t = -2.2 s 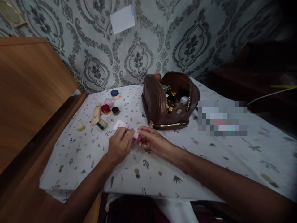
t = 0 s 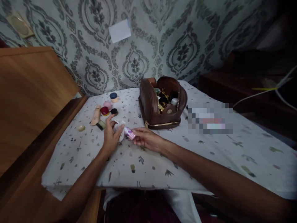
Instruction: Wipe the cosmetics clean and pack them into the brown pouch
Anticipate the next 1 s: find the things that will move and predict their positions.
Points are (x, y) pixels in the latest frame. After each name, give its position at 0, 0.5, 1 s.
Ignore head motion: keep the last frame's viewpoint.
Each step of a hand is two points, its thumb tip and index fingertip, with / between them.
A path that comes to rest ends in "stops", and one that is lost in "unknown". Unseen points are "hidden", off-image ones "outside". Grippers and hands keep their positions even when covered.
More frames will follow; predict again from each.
left hand: (122, 124)/(115, 115) (119, 121)/(119, 125) (122, 124)/(121, 123)

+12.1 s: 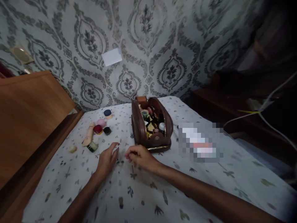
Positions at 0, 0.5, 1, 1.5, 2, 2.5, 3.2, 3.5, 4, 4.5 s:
white wipe: (115, 152) (114, 154) hidden hidden hidden hidden (132, 151) (124, 148) (115, 160) (124, 161)
cream jar with blue lid: (108, 114) (108, 114) (108, 114) (109, 113) (111, 112) (124, 152) (127, 154) (129, 154) (124, 154) (119, 157)
left hand: (118, 149)/(120, 145) (111, 155)/(116, 151) (97, 119)/(97, 115) (111, 111)/(110, 109) (114, 112)/(110, 108) (127, 157)/(128, 146) (127, 161)/(131, 151) (124, 153)/(125, 146) (119, 163)/(117, 165) (126, 173)/(123, 172)
right hand: (130, 156)/(125, 158) (126, 159)/(122, 160) (128, 160)/(122, 162) (128, 162)/(121, 161) (127, 161)/(121, 157) (122, 159)/(120, 147) (124, 161)/(121, 156) (122, 162)/(122, 150) (121, 165)/(122, 144) (124, 164)/(119, 154)

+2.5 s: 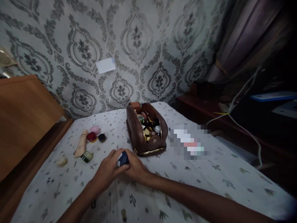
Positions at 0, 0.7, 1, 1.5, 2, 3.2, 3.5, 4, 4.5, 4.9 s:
white wipe: hidden (132, 157) (123, 155) (113, 170) (124, 170) (111, 173) (120, 175) (112, 176) (117, 174) (116, 174)
cream jar with blue lid: (123, 160) (126, 161) (127, 162) (122, 162) (117, 166) (124, 174) (128, 175) (124, 174) stops
left hand: (127, 165)/(127, 152) (127, 168)/(131, 157) (123, 161)/(124, 152) (119, 172)/(116, 175) (127, 182)/(123, 181) (107, 170)/(112, 162) (115, 175)/(120, 169) (108, 172)/(114, 164) (116, 176)/(118, 168) (114, 178)/(118, 171)
right hand: (121, 167)/(119, 155) (123, 170)/(119, 164) (122, 170)/(121, 157) (120, 174)/(120, 151) (124, 172)/(118, 162) (121, 185)/(119, 169) (125, 185)/(124, 167) (123, 184)/(122, 166) (126, 184)/(120, 167) (124, 183)/(121, 165)

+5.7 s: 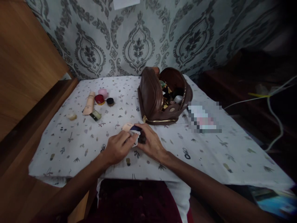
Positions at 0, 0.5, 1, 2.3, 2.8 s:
white wipe: (135, 137) (128, 134) (124, 131) (126, 129) (132, 134)
left hand: (132, 139)/(138, 134) (127, 133)/(131, 128) (123, 128)/(126, 124) (125, 130)/(129, 123) (130, 135)/(135, 127)

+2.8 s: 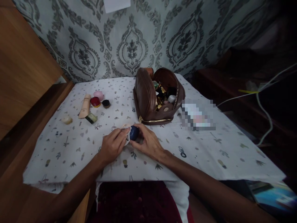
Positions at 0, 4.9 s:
white wipe: (127, 135) (125, 144)
left hand: (125, 136)/(131, 129) (127, 131)/(128, 135)
right hand: (131, 140)/(132, 128) (159, 63)/(158, 70)

